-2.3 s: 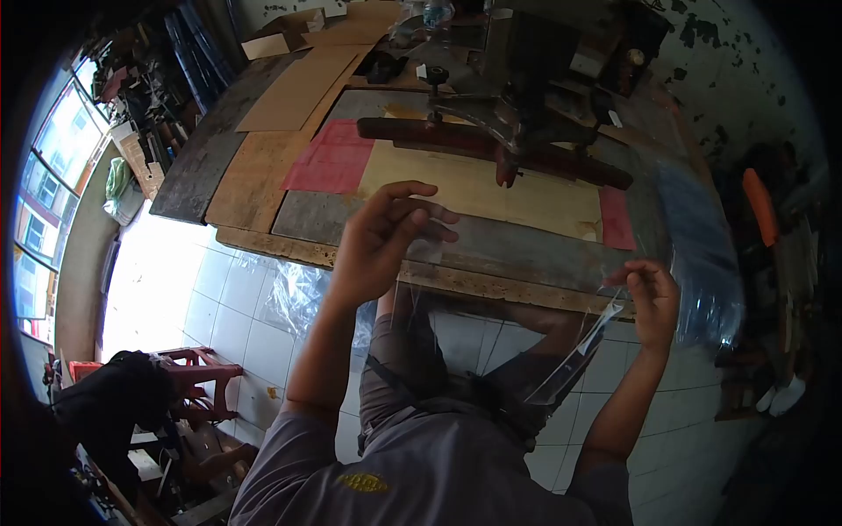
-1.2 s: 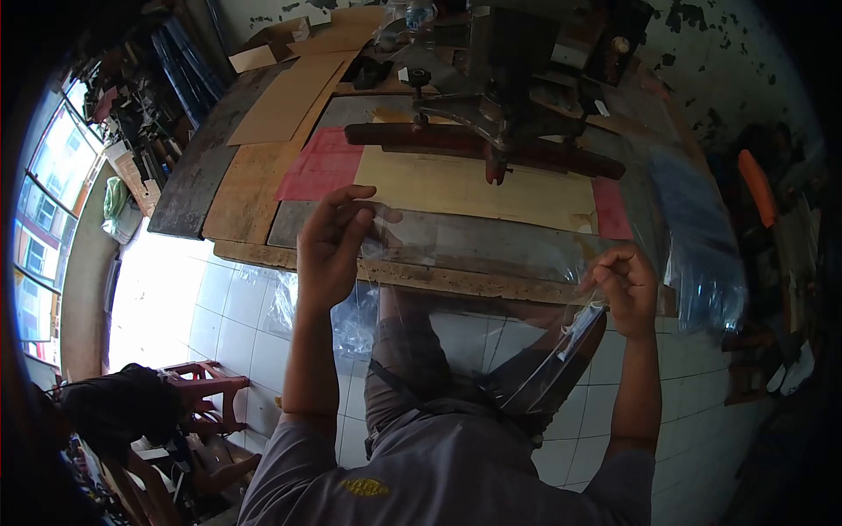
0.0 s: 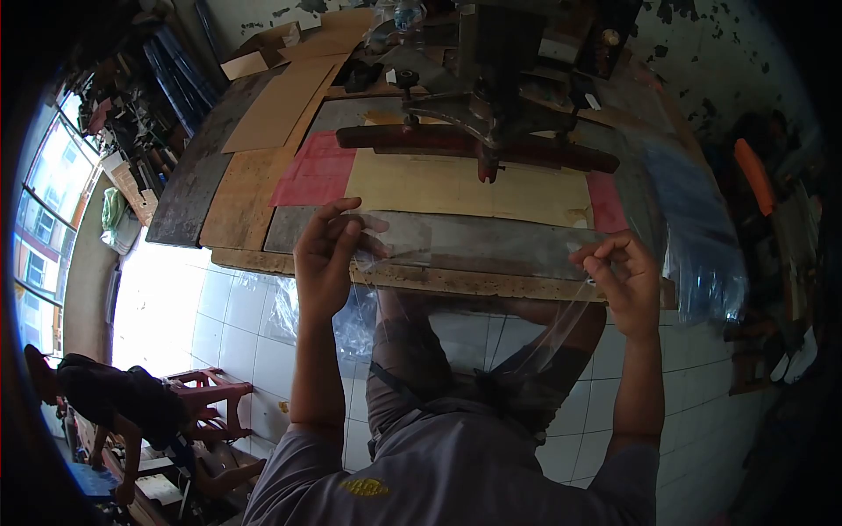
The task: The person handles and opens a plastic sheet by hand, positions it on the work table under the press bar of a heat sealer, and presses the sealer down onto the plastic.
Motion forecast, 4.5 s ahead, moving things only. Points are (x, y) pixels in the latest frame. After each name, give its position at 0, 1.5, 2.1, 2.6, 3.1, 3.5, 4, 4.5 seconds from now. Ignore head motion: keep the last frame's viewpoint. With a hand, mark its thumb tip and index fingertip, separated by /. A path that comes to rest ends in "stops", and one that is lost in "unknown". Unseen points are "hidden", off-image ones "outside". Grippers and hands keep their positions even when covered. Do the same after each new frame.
clear plastic sheet: (467, 305) (476, 302) (489, 316) (512, 319) (515, 316) (509, 297) (493, 301) (496, 296)
left hand: (354, 225)/(356, 200) (365, 227)/(365, 204) (399, 228)/(399, 199) (421, 237)/(429, 222) (421, 217)/(429, 205) (399, 195)/(406, 183) (400, 194)/(408, 183) (407, 196)/(412, 184)
right hand: (589, 257)/(601, 256) (601, 244)/(596, 232) (616, 226)/(613, 227) (643, 219)/(638, 216) (654, 219)/(650, 214) (648, 216)/(643, 210) (632, 211)/(626, 206) (622, 208)/(617, 204)

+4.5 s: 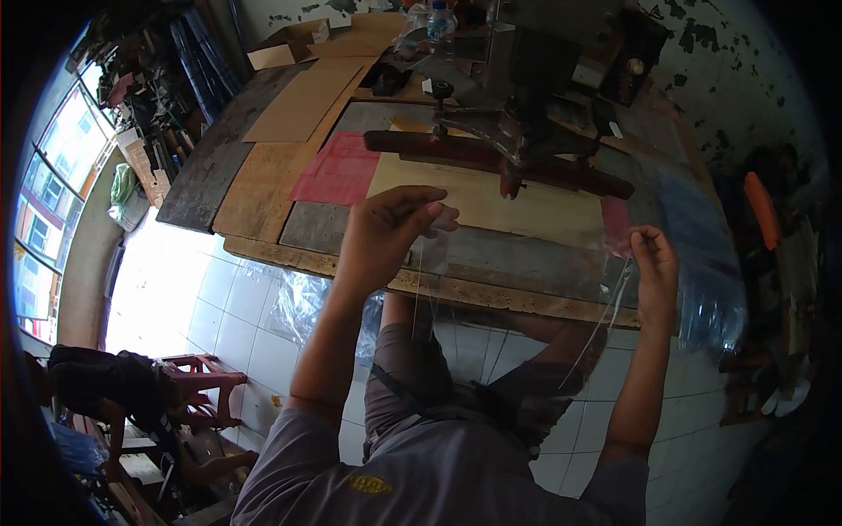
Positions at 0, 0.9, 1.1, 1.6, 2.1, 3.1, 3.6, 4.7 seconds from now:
clear plastic sheet: (510, 310) (504, 277) (499, 268) (498, 260) (506, 253) (507, 252) (498, 253) (495, 254)
left hand: (437, 206)/(441, 195) (431, 186)/(428, 176) (428, 181)/(430, 175) (426, 190)/(437, 179) (436, 182)/(442, 174) stops
right hand: (635, 235)/(630, 231) (575, 211)/(578, 210) (570, 208)/(573, 205) (577, 216)/(573, 207) (583, 209)/(577, 198) stops

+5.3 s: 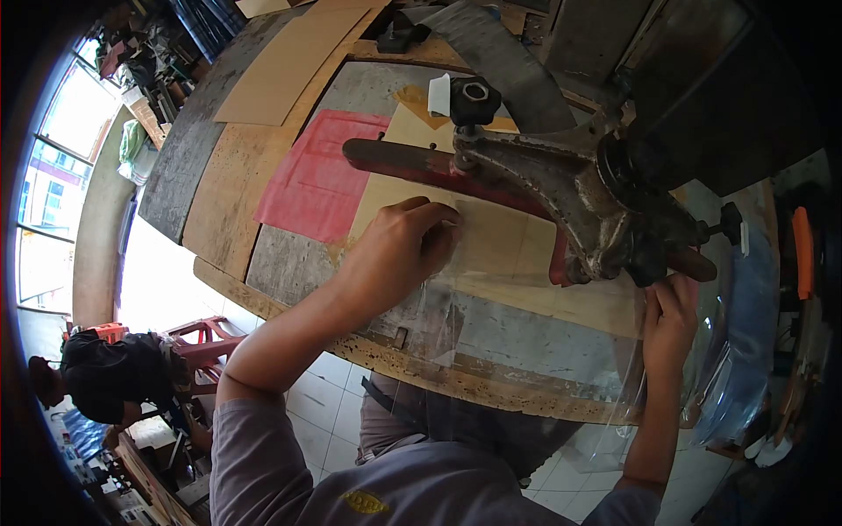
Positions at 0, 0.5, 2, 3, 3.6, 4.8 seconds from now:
clear plastic sheet: (524, 342) (525, 342) (539, 349) (538, 363) stops
left hand: (450, 231)/(455, 215) (448, 228)/(455, 214) (458, 229)/(459, 217) (391, 309)/(399, 279) (358, 361)/(322, 333) (360, 359)/(330, 333)
right hand: (654, 291)/(652, 273) (654, 291)/(655, 280) (652, 289)/(651, 271) (678, 396)/(683, 382) (635, 435)/(673, 416) (636, 429)/(671, 414)

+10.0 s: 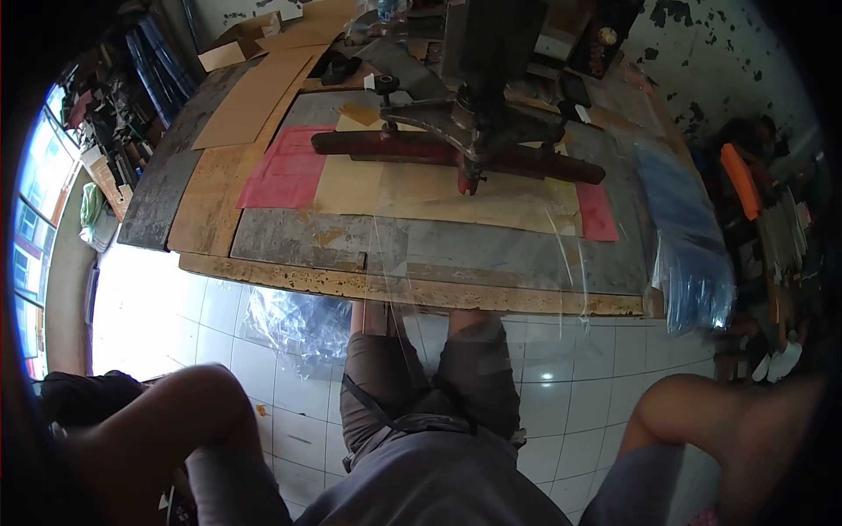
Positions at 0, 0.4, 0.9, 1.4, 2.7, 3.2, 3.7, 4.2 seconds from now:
clear plastic sheet: (474, 260) (472, 264) (480, 276) (478, 284) (447, 275) (447, 271) (452, 273) (460, 294)

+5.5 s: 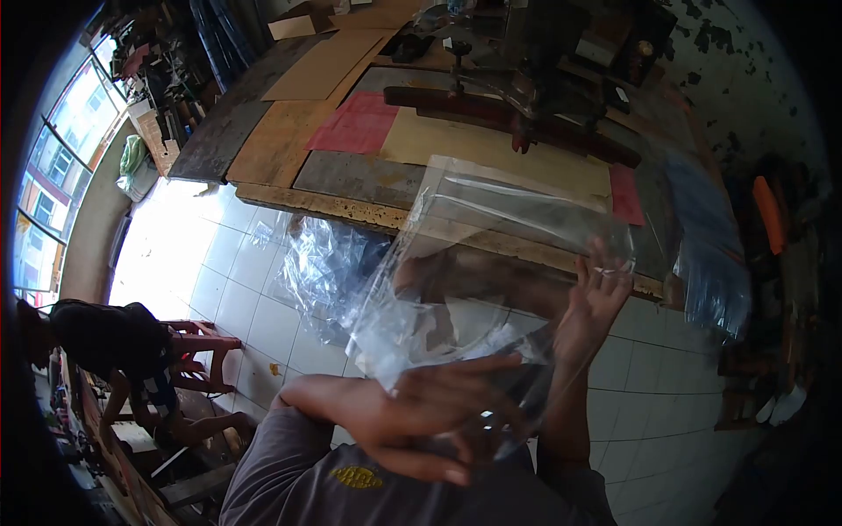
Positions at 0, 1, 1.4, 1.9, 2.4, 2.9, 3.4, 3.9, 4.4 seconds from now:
clear plastic sheet: (480, 296) (482, 320) (488, 310) (504, 310) (507, 309) (512, 309) (527, 295) (520, 295) (541, 262)
left hand: (453, 483)/(466, 464) (474, 233)/(484, 273) (483, 289)/(486, 301) (518, 298)/(527, 306) (522, 297)/(530, 303) (520, 296)/(529, 284) (515, 289)/(516, 273) (460, 284)/(455, 275) (457, 209)/(451, 197)
right hand: (588, 284)/(622, 252) (529, 324)/(547, 312) (538, 338)/(543, 333) (505, 333)/(527, 260) (519, 315)/(530, 264) (532, 290)/(541, 262) (562, 271)/(565, 260) (622, 262)/(620, 254) (668, 262)/(665, 254)

